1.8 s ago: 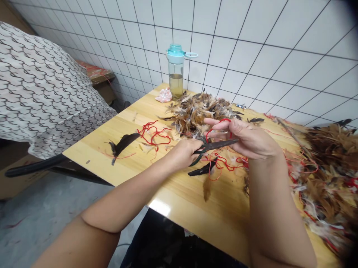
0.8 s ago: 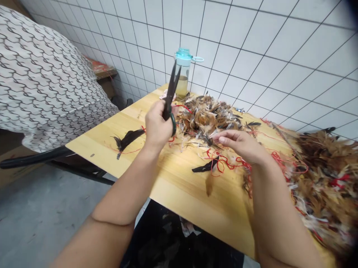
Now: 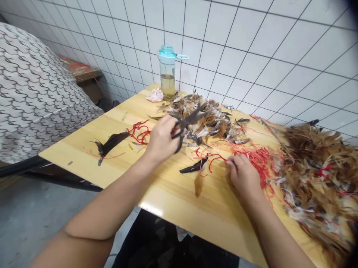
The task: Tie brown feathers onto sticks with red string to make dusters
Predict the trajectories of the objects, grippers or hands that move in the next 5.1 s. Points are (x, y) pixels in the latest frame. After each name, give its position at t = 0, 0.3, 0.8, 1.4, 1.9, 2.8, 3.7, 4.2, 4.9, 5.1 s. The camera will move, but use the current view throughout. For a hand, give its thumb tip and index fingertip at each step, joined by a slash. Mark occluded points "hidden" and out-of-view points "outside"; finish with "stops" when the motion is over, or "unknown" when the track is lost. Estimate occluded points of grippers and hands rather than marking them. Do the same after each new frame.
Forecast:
black scissors: (185, 124) (207, 148) (208, 150) (204, 148) (198, 143) (192, 134) (138, 109) (121, 122) (180, 182) (194, 185)
length of red string: (215, 158) (218, 158) (215, 161) (211, 161) (232, 155) (216, 151) (152, 135) (144, 137) hidden hidden
left hand: (184, 130)/(179, 134) (209, 157)/(199, 159) (208, 157)/(203, 159) (209, 156)/(205, 157) (206, 151)/(204, 149) (204, 148)/(199, 149) (147, 121)/(145, 121) (126, 127)/(123, 127) (173, 193)/(165, 193) (187, 201)/(184, 195)
right hand: (229, 161)/(226, 163) (229, 162)/(226, 165) (223, 167)/(221, 172) (214, 171)/(214, 157) (245, 157)/(233, 161) (246, 156)/(241, 167) (236, 159)/(237, 153) (230, 161)/(228, 157) (273, 164)/(277, 157) (275, 165)/(278, 158)

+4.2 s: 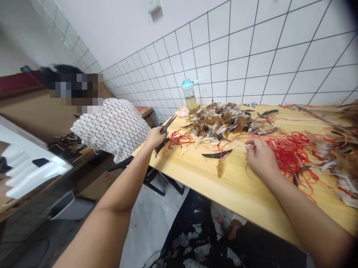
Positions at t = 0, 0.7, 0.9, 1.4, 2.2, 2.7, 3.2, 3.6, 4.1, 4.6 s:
black scissors: (164, 130) (202, 161) (211, 161) (237, 148) (232, 146) (260, 136) (298, 126) (324, 156) (327, 157) (320, 158)
brown feather duster: outside outside outside outside outside outside (352, 115) (343, 114) (331, 117) (311, 121)
left hand: (167, 132)/(166, 134) (197, 169)/(192, 168) (206, 171)/(204, 168) (244, 161)/(236, 156) (237, 154)/(232, 152) (269, 143)/(259, 145) (285, 135)/(286, 134) (295, 153)/(294, 153) (298, 152)/(297, 154) (307, 160)/(301, 160)
right hand: (248, 147)/(246, 145) (297, 143)/(300, 134) (302, 144)/(304, 137) outside outside unknown

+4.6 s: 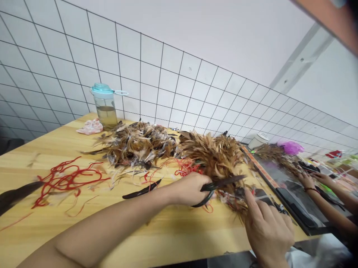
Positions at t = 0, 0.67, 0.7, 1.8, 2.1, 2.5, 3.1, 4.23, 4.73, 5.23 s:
black scissors: (215, 185) (184, 153) (184, 154) (191, 161) (207, 172) (178, 139) (187, 144) (202, 163) (179, 146) (183, 151)
brown feather duster with red tie: (226, 147) (226, 147) (226, 147) (232, 136) (209, 143) (206, 149) (209, 152) (213, 142) (232, 136) (241, 154)
brown feather duster: (210, 156) (252, 147) (250, 149) (246, 157) stops
left hand: (211, 187)/(208, 187) (194, 157)/(187, 161) (194, 158)/(187, 161) (194, 165)/(192, 166) (199, 176)/(200, 175) (181, 149)/(182, 150) (187, 154)/(187, 154) (199, 171)/(197, 172) (187, 149)/(183, 152) (189, 158)/(187, 159)
right hand: (252, 205)/(246, 187) (264, 176)/(264, 178) (262, 175)/(261, 177) (246, 160)/(245, 164) (231, 172)/(230, 178) (229, 178)/(227, 180) (236, 179)/(234, 176) (241, 171)/(238, 175) (246, 166)/(246, 173) (244, 162)/(244, 162)

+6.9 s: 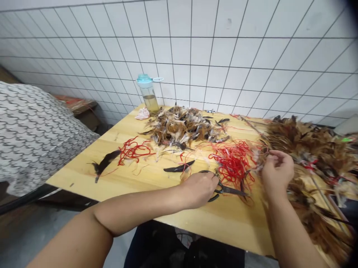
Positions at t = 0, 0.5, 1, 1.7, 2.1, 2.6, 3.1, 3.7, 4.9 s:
black scissors: (223, 189) (220, 182) (215, 182) (209, 183) stops
right hand: (270, 157)/(270, 151) (239, 156)/(237, 151) (196, 156)/(193, 155) (202, 173)/(201, 173) (216, 168)/(213, 167) (208, 179)/(204, 179) (206, 184)/(203, 181) (204, 185)/(203, 183) (203, 187)/(202, 184)

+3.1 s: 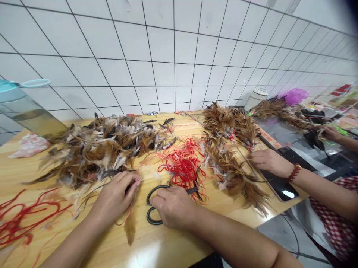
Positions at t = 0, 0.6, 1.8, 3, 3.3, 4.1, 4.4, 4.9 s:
left hand: (139, 183)/(138, 182) (138, 184)/(139, 183) (140, 185)/(140, 183) (136, 180)/(137, 179) (134, 178)/(136, 174) (134, 176)/(136, 173) (158, 158)/(161, 157) (183, 168)/(185, 165)
right hand: (158, 207)/(154, 206) (157, 209)/(155, 208) (156, 212)/(155, 209) (156, 213)/(154, 211) (164, 197)/(161, 195) (235, 147)/(237, 148) (226, 141)/(225, 141) (198, 156)/(195, 156)

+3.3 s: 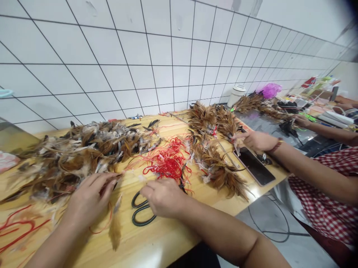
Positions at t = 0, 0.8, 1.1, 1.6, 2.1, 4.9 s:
left hand: (116, 183)/(119, 178) (115, 181)/(119, 177) (138, 160)/(142, 158) (166, 166)/(168, 163) (165, 161)/(165, 164) (159, 171)/(160, 172)
right hand: (149, 197)/(146, 195) (218, 141)/(220, 142) (208, 137)/(208, 136) (181, 154)/(179, 155) (169, 165)/(170, 159) (167, 169)/(170, 169)

